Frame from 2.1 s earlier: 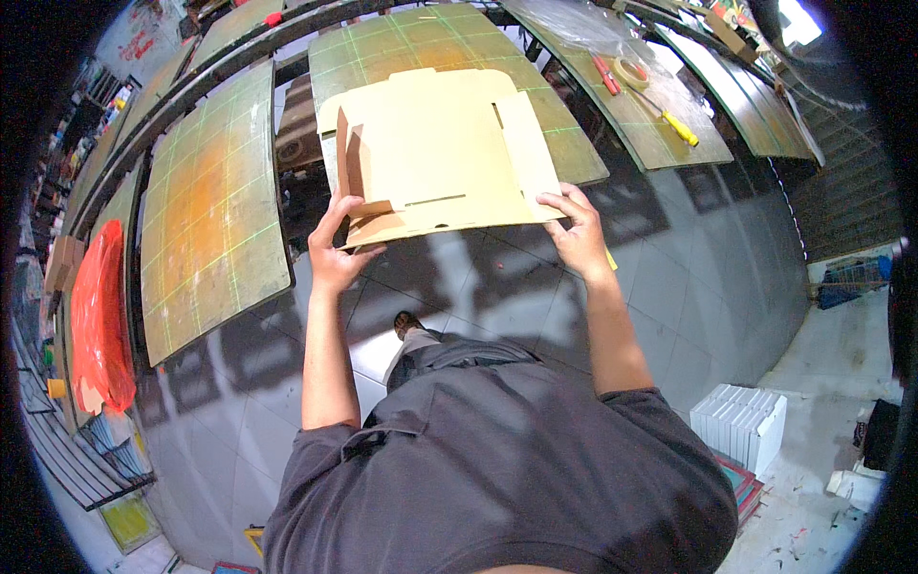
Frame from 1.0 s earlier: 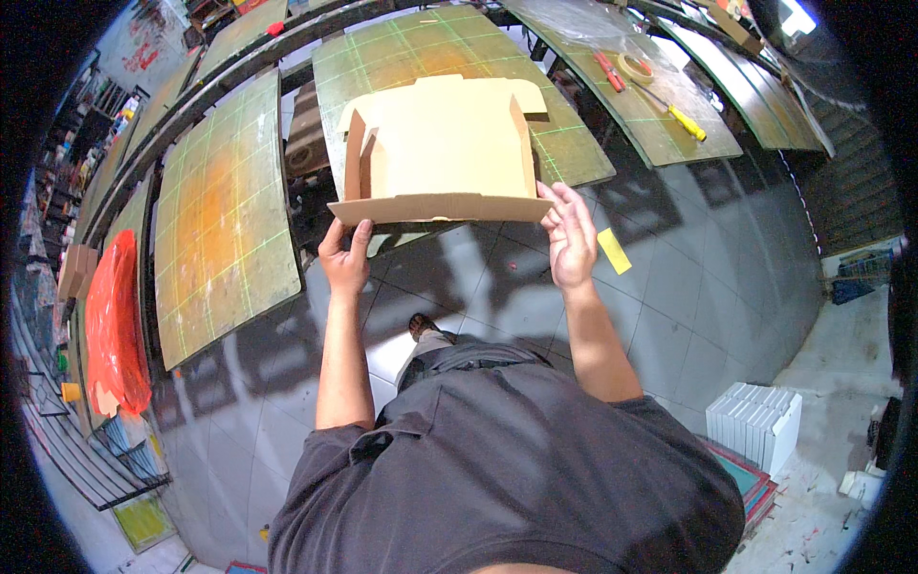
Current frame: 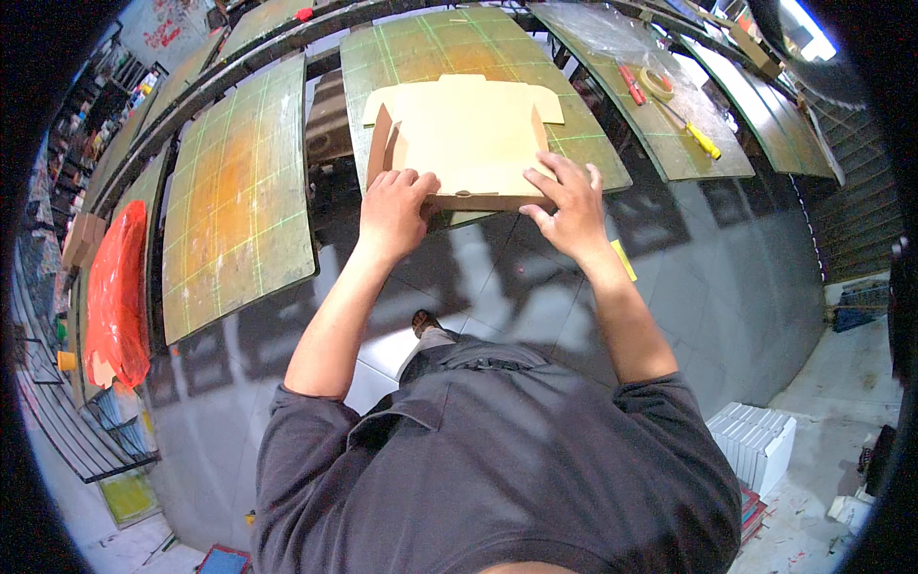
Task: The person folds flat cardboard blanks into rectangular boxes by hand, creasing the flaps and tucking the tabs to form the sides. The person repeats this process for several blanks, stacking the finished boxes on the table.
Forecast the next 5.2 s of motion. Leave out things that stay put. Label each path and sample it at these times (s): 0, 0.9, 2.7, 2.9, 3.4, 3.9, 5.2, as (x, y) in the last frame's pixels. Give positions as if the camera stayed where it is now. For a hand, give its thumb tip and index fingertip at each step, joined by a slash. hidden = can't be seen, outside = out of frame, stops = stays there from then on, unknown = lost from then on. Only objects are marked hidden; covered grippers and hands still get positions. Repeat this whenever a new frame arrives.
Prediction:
brown cardboard box: (462, 146) (475, 155) (484, 173) (469, 150) (423, 111) (432, 113) (431, 124)
left hand: (421, 206)/(430, 186) (436, 222)/(448, 215) (379, 172)/(399, 144) (372, 146)/(387, 127) (299, 134)/(342, 118) (339, 127)/(340, 106) (416, 164)/(390, 134)
right hand: (528, 213)/(529, 173) (512, 222)/(503, 208) (586, 154)/(580, 138) (570, 126)/(564, 112) (537, 78)/(503, 78) (528, 82)/(510, 77) (474, 156)/(479, 117)

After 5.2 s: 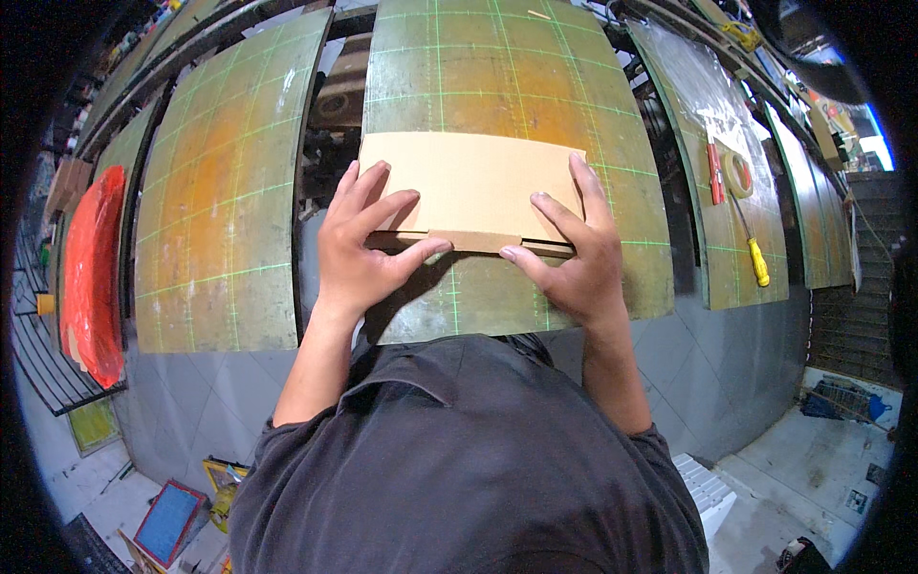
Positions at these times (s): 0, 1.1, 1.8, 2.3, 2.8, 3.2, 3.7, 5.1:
brown cardboard box: (470, 191) (476, 190) (417, 313) (289, 440) (231, 548) (188, 516) (119, 465) (53, 177)
left hand: (437, 243)/(410, 194) (442, 245)/(437, 216) (350, 384)/(312, 343) (280, 487)/(266, 474) outside (213, 554)/(209, 552) (142, 509)/(142, 505) unknown
right hand: (513, 251)/(537, 198) (519, 258)/(528, 226) (539, 375)/(596, 285) (371, 450)/(362, 392) (228, 529)/(213, 501) (182, 490)/(181, 476) (118, 448)/(109, 428) unknown

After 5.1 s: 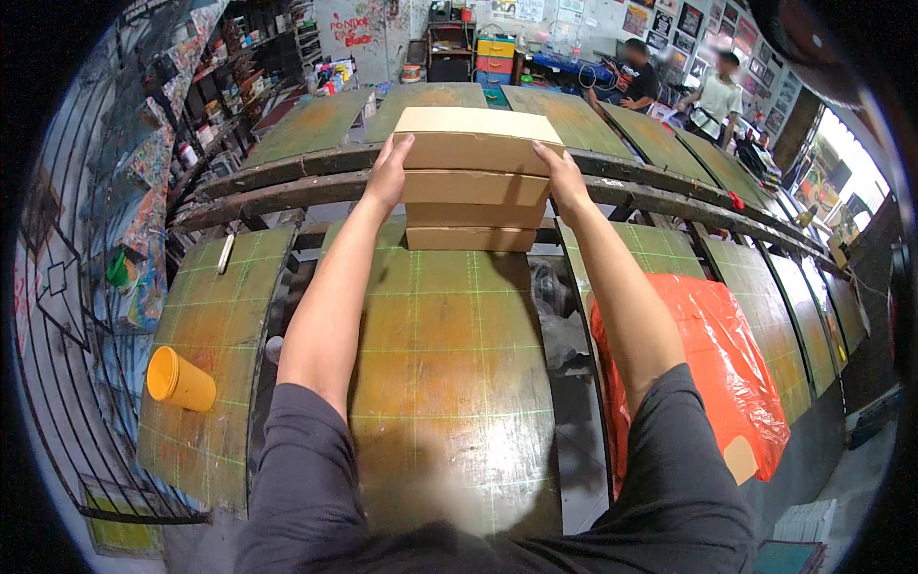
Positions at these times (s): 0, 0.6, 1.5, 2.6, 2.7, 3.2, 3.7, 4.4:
brown cardboard box: (739, 459) (739, 459) (739, 459) (715, 548) (727, 559) (759, 564) (801, 509) (834, 425)
left hand: (407, 135)/(405, 130) (393, 174)/(380, 163) (665, 545)/(694, 519) outside (637, 571)/(639, 555) (713, 508)/(720, 508) (782, 475)/(780, 481) (813, 437)/(803, 441)
right hand: (536, 142)/(539, 141) (587, 160)/(593, 164) (753, 555)/(760, 540) (753, 567)/(755, 543) outside/(770, 551) outside (795, 571)/(795, 554) (828, 491)/(828, 470)

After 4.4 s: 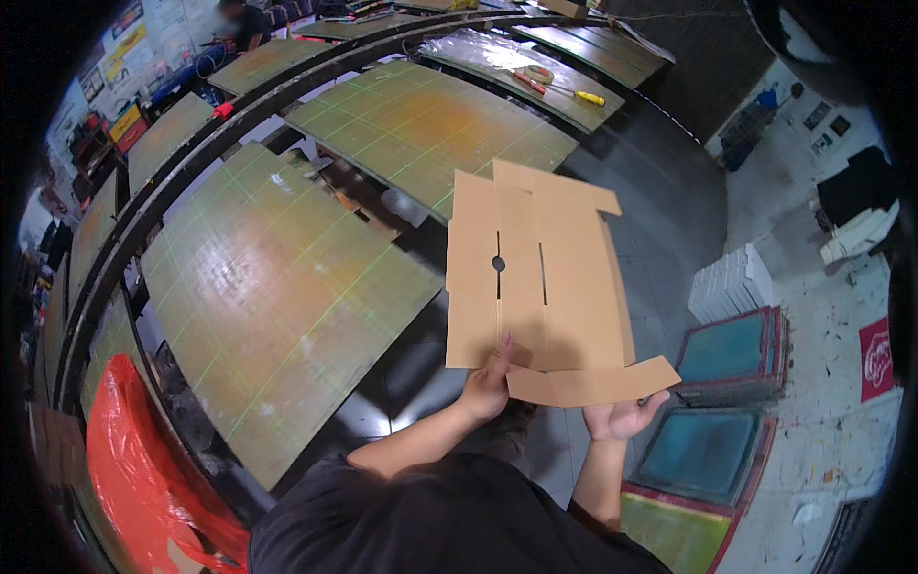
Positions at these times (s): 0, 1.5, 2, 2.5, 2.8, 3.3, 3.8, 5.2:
brown cardboard box: (552, 287) (453, 190) (476, 164) (487, 161) (490, 160) (491, 147) (492, 151) (484, 141)
left hand: (505, 339)/(511, 336) (453, 270)/(426, 266) (430, 267)/(415, 259) (462, 223)/(455, 216) (471, 214)/(466, 207) (500, 232)/(477, 201) (506, 226)/(464, 213) (482, 205)/(449, 196)
right hand: (667, 396)/(638, 352) (570, 190)/(540, 159) (561, 183)/(552, 180) (566, 176)/(558, 174) (564, 174)/(558, 172) (569, 163)/(556, 154) (576, 164)/(559, 151) (551, 155)/(543, 128)

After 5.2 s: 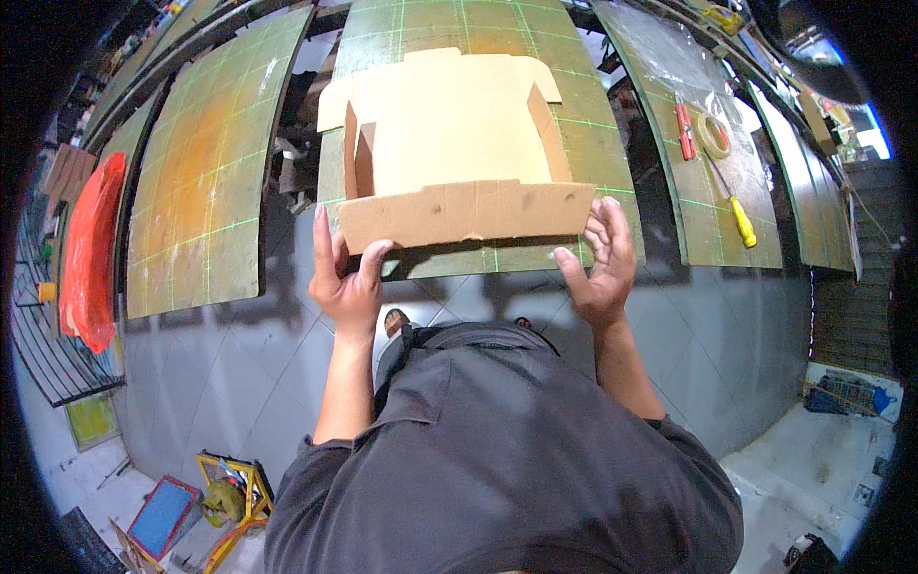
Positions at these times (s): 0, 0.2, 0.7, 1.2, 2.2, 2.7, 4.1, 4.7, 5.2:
brown cardboard box: (456, 151) (453, 143) (445, 141) (450, 178) (473, 171) (472, 173) (479, 216) (488, 193) (488, 176)
left hand: (379, 238)/(328, 206) (379, 226)/(347, 199) (420, 230)/(416, 221) (399, 283)/(391, 256) (358, 169)/(379, 147) (351, 168)/(357, 147) (358, 205)/(359, 172) (375, 161)/(366, 154) (371, 128)/(363, 140)
right hand: (567, 244)/(600, 196) (554, 236)/(568, 196) (540, 212)/(531, 198) (550, 253)/(550, 226) (585, 162)/(569, 159) (586, 155)/(576, 150) (597, 201)/(599, 164) (605, 145)/(595, 123) (608, 106)/(605, 111)

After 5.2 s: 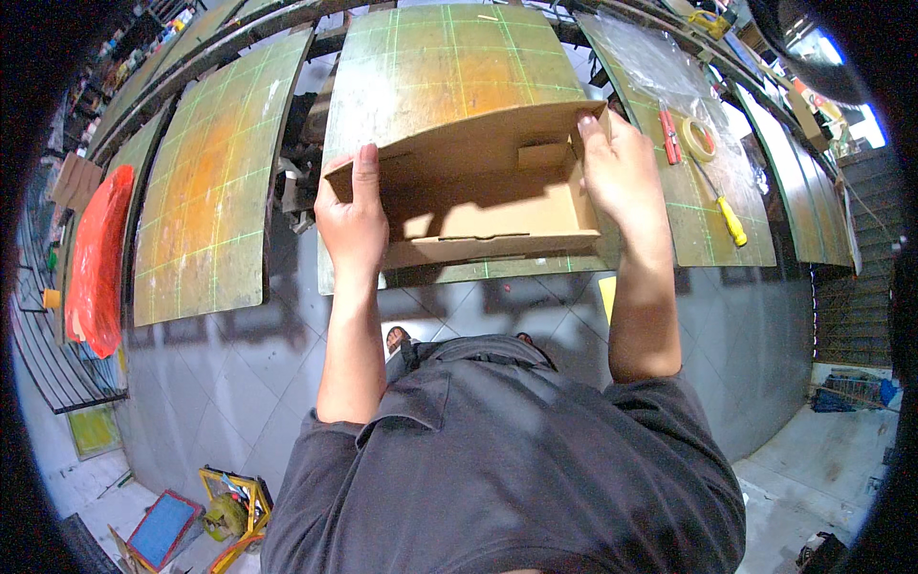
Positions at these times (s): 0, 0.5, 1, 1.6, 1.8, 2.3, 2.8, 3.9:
brown cardboard box: (473, 187) (480, 180) (478, 176) (480, 181) (485, 176) (480, 169) (484, 170) (489, 171)
left hand: (366, 146)/(360, 157) (375, 145)/(364, 152) (362, 154)/(352, 142) (328, 171)/(364, 139) (362, 173)/(383, 154) (449, 211)/(421, 181) (456, 214)/(425, 188) (464, 233)/(466, 207)
right hand: (582, 115)/(582, 121) (578, 149)/(586, 123) (590, 144)/(603, 129) (582, 157)/(592, 121) (584, 176)/(590, 152) (540, 203)/(552, 172) (535, 204)/(551, 178) (526, 224)/(526, 206)

